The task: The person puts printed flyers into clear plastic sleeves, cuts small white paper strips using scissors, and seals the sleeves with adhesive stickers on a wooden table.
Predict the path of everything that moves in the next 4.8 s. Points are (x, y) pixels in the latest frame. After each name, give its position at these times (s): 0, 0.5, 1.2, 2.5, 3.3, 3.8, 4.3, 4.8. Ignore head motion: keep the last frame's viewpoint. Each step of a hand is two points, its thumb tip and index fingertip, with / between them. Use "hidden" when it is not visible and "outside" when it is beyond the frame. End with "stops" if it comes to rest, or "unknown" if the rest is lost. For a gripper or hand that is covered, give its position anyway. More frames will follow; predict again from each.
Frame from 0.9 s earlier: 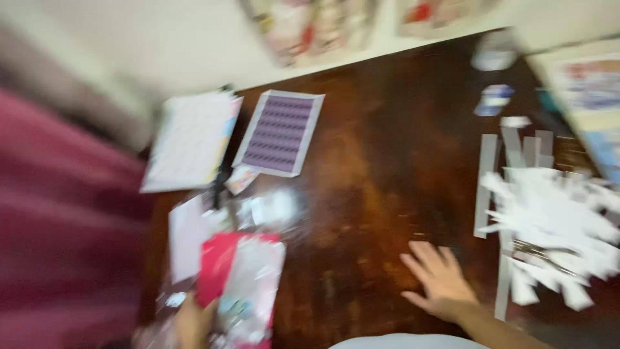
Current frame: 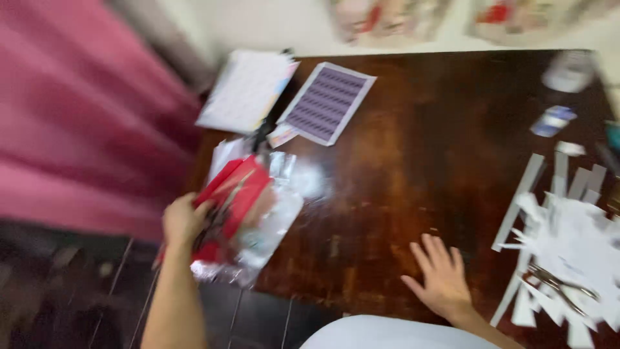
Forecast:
pink plastic mailer bag: (229, 208) (163, 168) (298, 230) stops
large clear plastic bag: (205, 266) (205, 266) (186, 239) (362, 217) (375, 230) (365, 218) (381, 225) (378, 147)
left hand: (212, 202)/(200, 200) (182, 204)/(173, 201) (210, 205)/(185, 201) (343, 210)/(332, 189) (282, 160)/(282, 161) (275, 163)/(275, 162) (315, 161)/(316, 159) (240, 138)/(238, 133)
right hand: (402, 279)/(413, 244) (401, 273)/(409, 236) (402, 272)/(409, 236) (388, 215)/(384, 222) (456, 232)/(455, 234) (445, 221)/(446, 228) (334, 147)/(306, 129) (410, 30)/(413, 7)

